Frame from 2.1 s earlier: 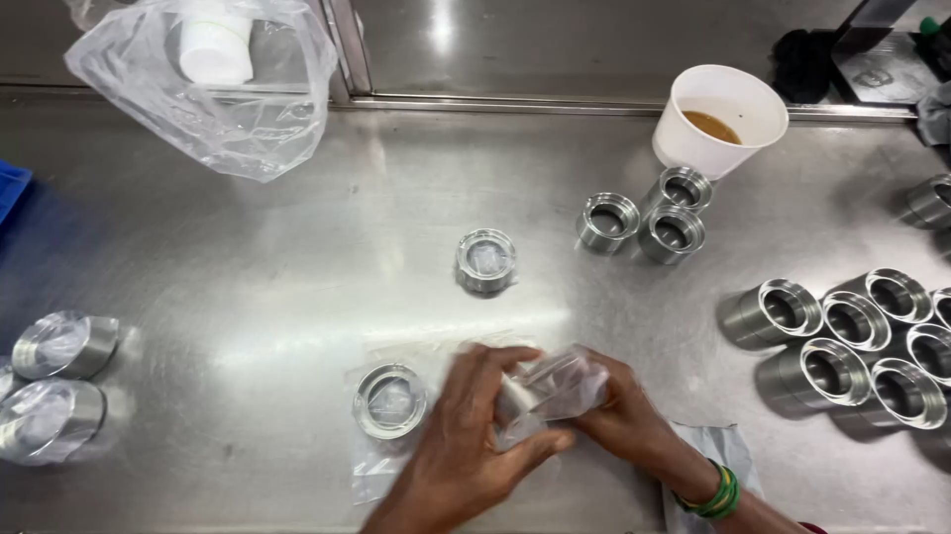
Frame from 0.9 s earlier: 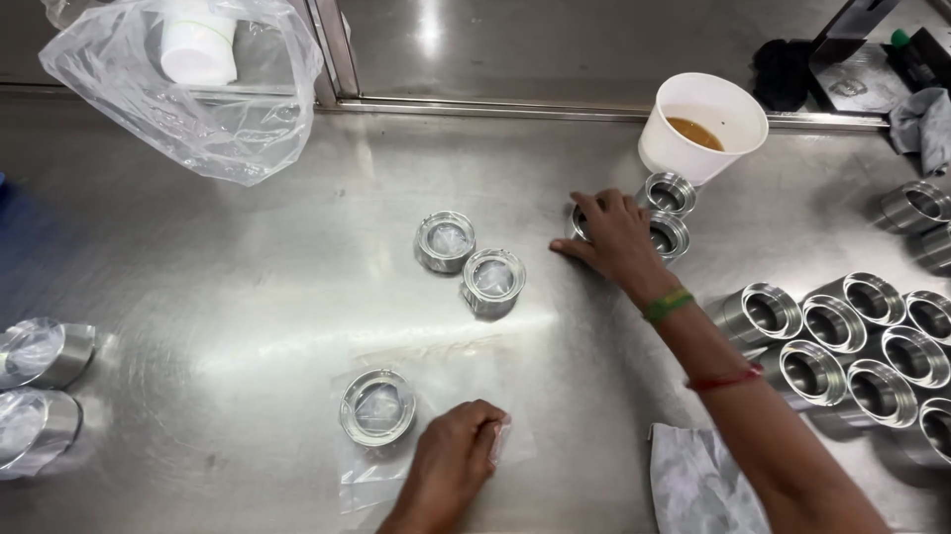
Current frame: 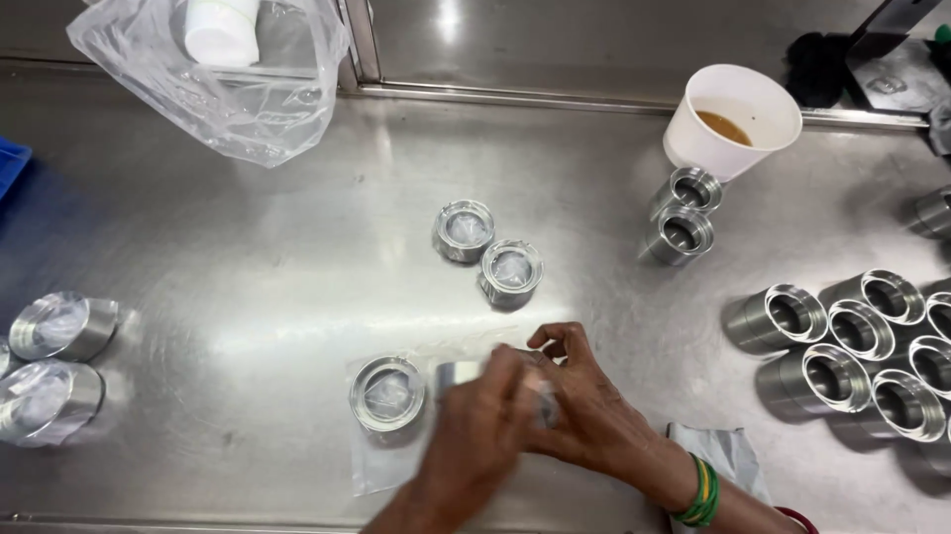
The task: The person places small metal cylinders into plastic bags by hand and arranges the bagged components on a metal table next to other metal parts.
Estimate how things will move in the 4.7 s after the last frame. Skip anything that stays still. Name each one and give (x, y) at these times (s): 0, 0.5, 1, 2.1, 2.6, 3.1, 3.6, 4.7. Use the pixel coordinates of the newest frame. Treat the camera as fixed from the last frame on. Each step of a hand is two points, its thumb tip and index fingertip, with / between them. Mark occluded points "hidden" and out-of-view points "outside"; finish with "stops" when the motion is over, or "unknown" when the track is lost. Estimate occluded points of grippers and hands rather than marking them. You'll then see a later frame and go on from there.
bagged metal cylinder: (464, 231) (464, 231) (464, 231) (464, 231) (464, 231) (464, 231) (464, 231) (324, 215)
bagged metal cylinder: (388, 395) (388, 395) (388, 395) (388, 395) (388, 395) (388, 395) (388, 395) (287, 283)
bagged metal cylinder: (510, 274) (510, 274) (510, 274) (510, 274) (510, 274) (510, 274) (510, 274) (346, 268)
metal cylinder: (473, 386) (537, 375) (597, 289) (526, 232) (526, 232) (526, 232) (526, 232) (380, 187)
metal cylinder: (679, 236) (679, 236) (679, 236) (569, 358) (502, 382) (503, 401) (518, 359) (399, 240)
small clear plastic bag: (498, 392) (545, 393) (597, 289) (526, 232) (526, 232) (526, 232) (526, 232) (380, 187)
small clear plastic bag: hidden hidden hidden (476, 413) (478, 413) (527, 398) (522, 366) (405, 245)
left hand: (529, 382)/(524, 392) (526, 402)/(515, 371) (535, 474)/(529, 403) (490, 396)/(480, 403) (471, 395)/(462, 400) (507, 402)/(495, 383) (530, 392)/(497, 363) (361, 318)/(336, 233)
right hand: (505, 461)/(498, 356) (568, 418)/(551, 410) (597, 260)/(611, 253) (537, 385)/(548, 333) (496, 385)/(516, 361) (513, 408)/(509, 390) (498, 425)/(531, 342) (358, 283)/(377, 193)

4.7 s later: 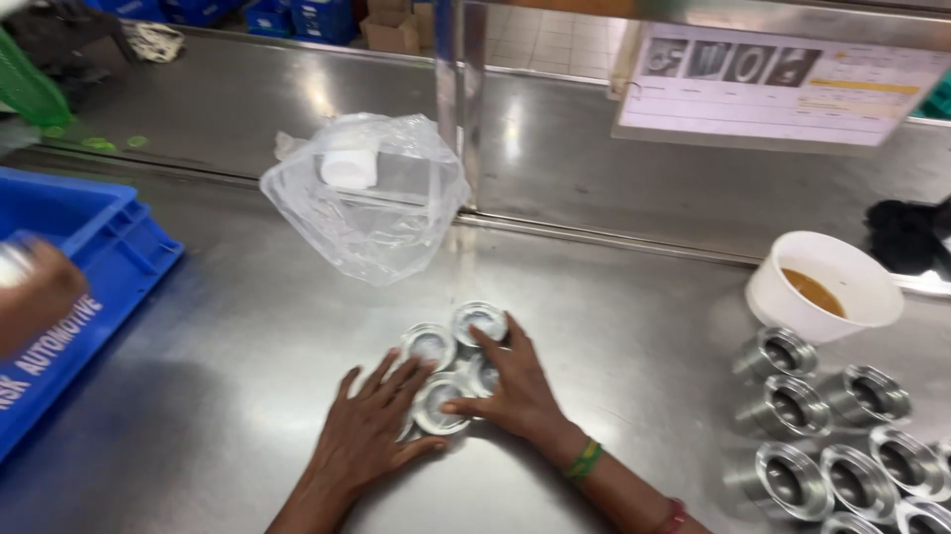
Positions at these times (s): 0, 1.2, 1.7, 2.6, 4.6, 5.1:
bagged metal cylinder: (428, 350) (168, 367) stops
bagged metal cylinder: (398, 421) (161, 423) (161, 423) (161, 423) hidden hidden
bagged metal cylinder: (443, 403) (202, 368) stops
metal cylinder: (478, 326) (250, 290) hidden hidden hidden hidden
metal cylinder: (487, 375) (304, 359) stops
large clear plastic bag: (369, 196) (409, 195) (426, 245) (452, 266) (274, 506) hidden
thick bundle of small plastic bags: (349, 168) (349, 168) (347, 225) (635, 402) hidden hidden
small clear plastic bag: (478, 326) (250, 290) hidden hidden hidden hidden
small clear plastic bag: (487, 375) (304, 359) stops
left hand: (448, 454)/(433, 364) (386, 257)/(375, 260) (450, 384)/(449, 386) (409, 280)/(380, 280) outside unknown
right hand: (447, 415)/(472, 329) (444, 248)/(432, 256) (356, 254)/(360, 200) (644, 422)/(663, 375) (502, 400)/(491, 375) unknown

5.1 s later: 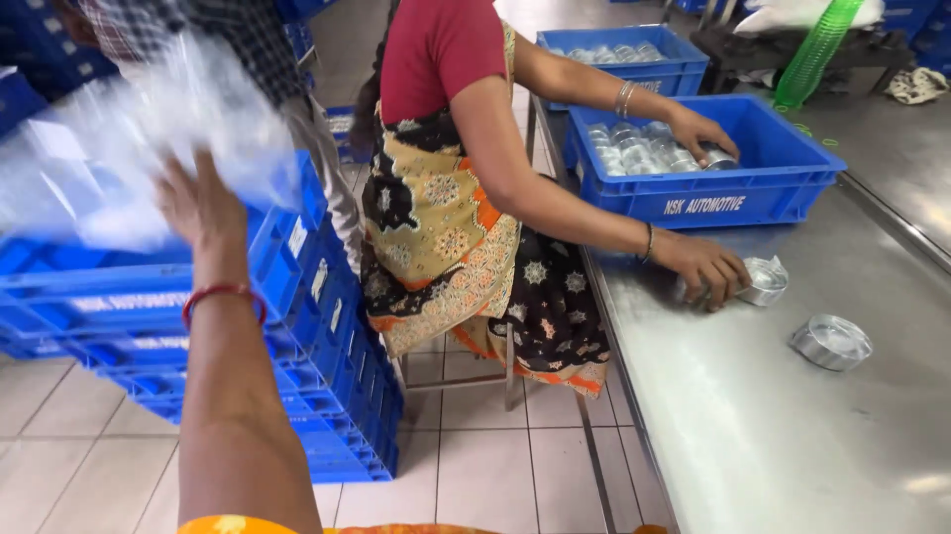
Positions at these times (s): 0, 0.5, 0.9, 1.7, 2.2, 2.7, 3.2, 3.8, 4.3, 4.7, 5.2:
left hand: (279, 206)/(246, 168) (468, 246)/(457, 217) outside outside outside outside outside outside (779, 255)/(795, 266) (750, 150)/(769, 147) (749, 285)/(756, 279)

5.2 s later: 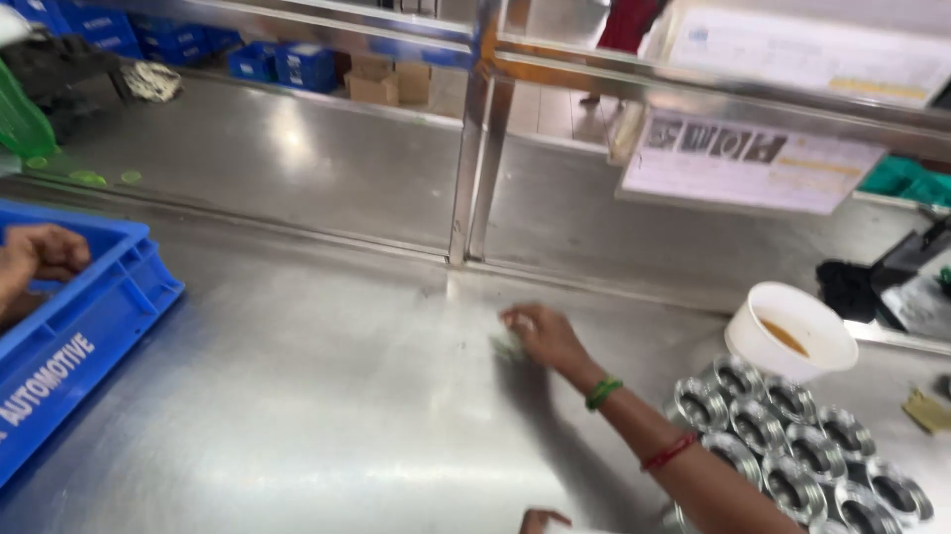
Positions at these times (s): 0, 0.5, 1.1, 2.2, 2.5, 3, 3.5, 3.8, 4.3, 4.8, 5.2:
thick bundle of small plastic bags: outside outside outside outside (513, 515) (501, 510) outside outside (553, 523) (471, 447) (470, 296)
green rubber band: (513, 338) (491, 332) (491, 332) (491, 332) (491, 332) (491, 332) (491, 332) (491, 332) (491, 332) (491, 332) hidden
left hand: (189, 392)/(190, 374) outside/(548, 506) outside/(546, 500) outside (487, 507)/(472, 480) (452, 491)/(434, 462) (467, 531)/(451, 488) (480, 533)/(465, 503) (495, 516)/(490, 478) (435, 429)/(420, 410) (432, 296)/(418, 286)
right hand: (514, 319)/(507, 321) outside/(577, 491) outside outside outside/(563, 529) (548, 509)/(579, 448) outside/(570, 462) outside/(607, 485) (586, 500)/(553, 473) (524, 422)/(511, 420) (509, 302)/(510, 286)

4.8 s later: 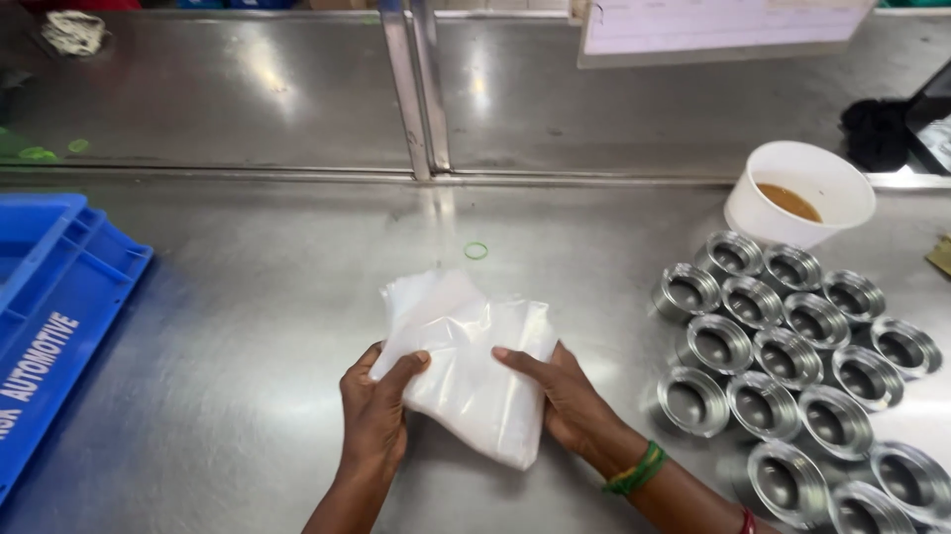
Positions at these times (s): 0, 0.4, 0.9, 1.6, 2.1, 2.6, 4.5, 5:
thick bundle of small plastic bags: (468, 365) (453, 215) (468, 221) (436, 235) stops
thin stack of small plastic bags: hidden hidden hidden hidden hidden (429, 186) (492, 428) (508, 510)
small clear plastic bag: hidden hidden hidden hidden hidden hidden (525, 196) (626, 407)
left hand: (423, 352)/(413, 335) (410, 219)/(398, 211) (442, 232)/(388, 198) (450, 261)/(451, 237) (447, 235)/(451, 226) (407, 193)/(396, 207) (479, 451)/(473, 434) (556, 419)/(581, 400)
right hand: (517, 334)/(512, 335) (495, 213)/(498, 197) (502, 194)/(535, 171) (666, 309)/(674, 269) (776, 367)/(781, 347) (770, 386)/(774, 361) (554, 213)/(567, 183) (683, 467)/(638, 418)

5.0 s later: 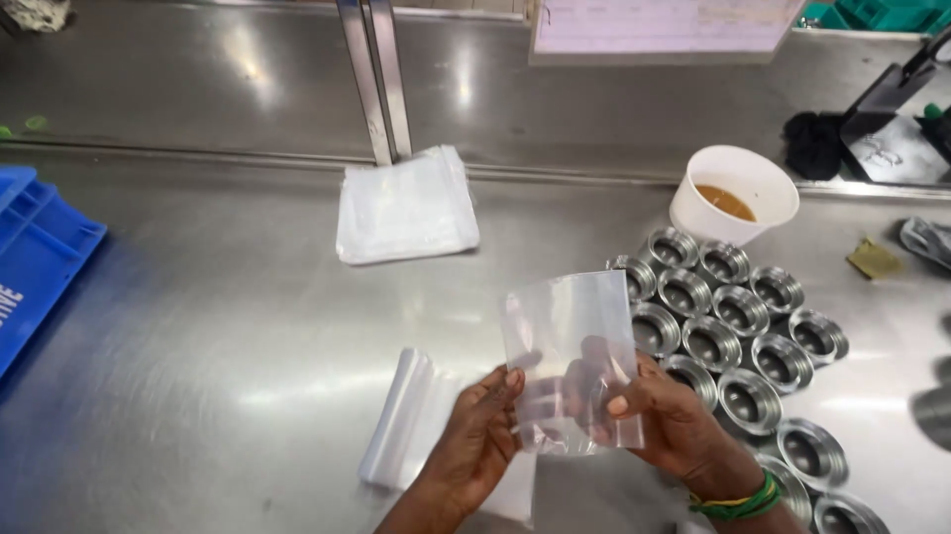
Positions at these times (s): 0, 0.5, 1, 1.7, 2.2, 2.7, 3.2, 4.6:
small clear plastic bag: (574, 360) (588, 425) (639, 445) (587, 422) (507, 531) (574, 517) (602, 526) (612, 497)
metal cylinder: hidden hidden hidden hidden (692, 470) (651, 485) (610, 527) (612, 496)
left hand: (510, 369)/(537, 363) (442, 409)/(447, 393) (522, 442)/(491, 405) (446, 427)/(453, 435) (551, 494)/(538, 486) (605, 515)/(576, 509) (587, 490)/(578, 511) outside/(551, 475)
right hand: (618, 405)/(584, 370) (625, 425)/(614, 428) (676, 429)/(636, 401) (674, 418)/(654, 407) (648, 490)/(712, 412) (613, 509)/(644, 429) (614, 500)/(632, 478) (595, 492)/(625, 436)

